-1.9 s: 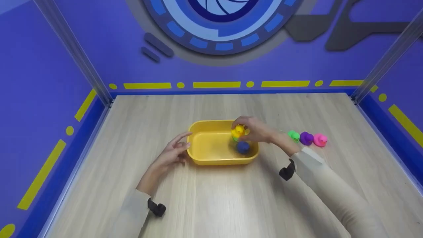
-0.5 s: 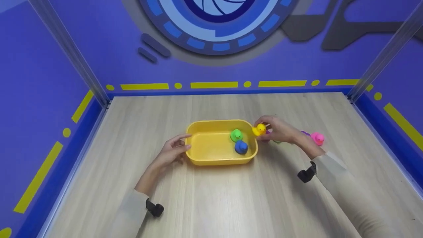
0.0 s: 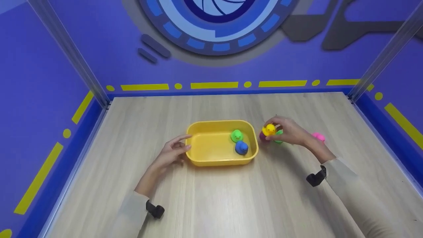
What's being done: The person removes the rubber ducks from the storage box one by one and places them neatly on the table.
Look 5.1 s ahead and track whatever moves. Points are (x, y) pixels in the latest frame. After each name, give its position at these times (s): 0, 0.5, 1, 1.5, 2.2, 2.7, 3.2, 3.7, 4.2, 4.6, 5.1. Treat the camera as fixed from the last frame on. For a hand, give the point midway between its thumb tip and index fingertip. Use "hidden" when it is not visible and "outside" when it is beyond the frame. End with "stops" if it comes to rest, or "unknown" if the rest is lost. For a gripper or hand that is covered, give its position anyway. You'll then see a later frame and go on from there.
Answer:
yellow rubber duck: (269, 130) (278, 130) (287, 129) (296, 126) (314, 125) (322, 126) (334, 131) (337, 138) (334, 141) stops
right hand: (267, 136) (277, 135) (287, 133) (296, 130) (315, 129) (323, 130) (334, 134) (336, 140) (333, 144) stops

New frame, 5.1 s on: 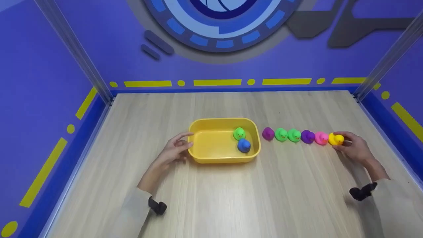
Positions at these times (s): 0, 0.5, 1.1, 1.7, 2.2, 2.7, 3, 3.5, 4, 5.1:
right hand: (335, 143) (338, 141) (343, 131) (315, 121) (293, 122) (271, 125) (257, 133) (242, 149) (240, 151) (239, 154)

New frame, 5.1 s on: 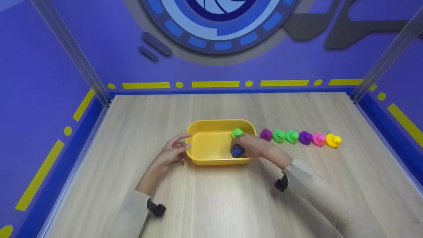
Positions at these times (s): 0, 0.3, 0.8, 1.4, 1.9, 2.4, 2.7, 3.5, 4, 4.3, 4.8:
blue rubber duck: (237, 151) (236, 151) (242, 141) (252, 137) (259, 139) (263, 142) (269, 138) (292, 136) (313, 133) (326, 131) (344, 130)
right hand: (237, 155) (236, 155) (241, 147) (251, 143) (258, 143) (263, 145) (269, 143) (292, 139) (313, 136) (325, 133) (343, 132)

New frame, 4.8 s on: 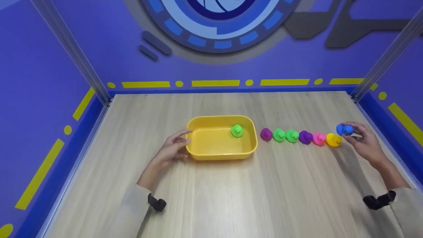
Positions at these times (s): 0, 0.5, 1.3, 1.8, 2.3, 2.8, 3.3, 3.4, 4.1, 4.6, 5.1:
blue rubber duck: (344, 130) (351, 137) (351, 145) (349, 141) stops
right hand: (344, 132) (349, 139) (351, 147) (350, 143) (349, 140) (338, 121) (290, 113) (284, 114) (251, 116) (240, 132) (240, 137)

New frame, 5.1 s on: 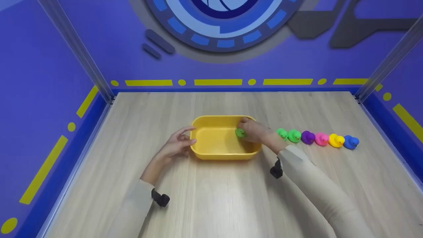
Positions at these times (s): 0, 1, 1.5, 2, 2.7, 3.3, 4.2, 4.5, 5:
green rubber duck: (241, 133) (235, 138) (234, 137) (238, 136) (253, 130) (284, 129) (324, 135) (336, 137) (351, 136)
right hand: (242, 136) (236, 142) (234, 142) (238, 141) (254, 135) (283, 133) (325, 139) (335, 140) (350, 139)

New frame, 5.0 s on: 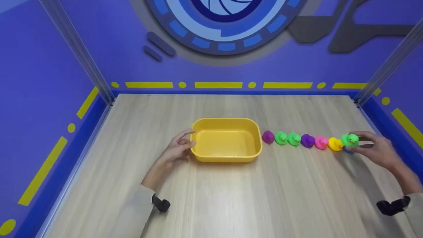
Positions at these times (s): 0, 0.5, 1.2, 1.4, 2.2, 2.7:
green rubber duck: (350, 140) (370, 143) (371, 154) (370, 156) (366, 149) (365, 149)
right hand: (350, 143) (369, 146) (372, 157) (371, 158) (365, 152) (365, 152)

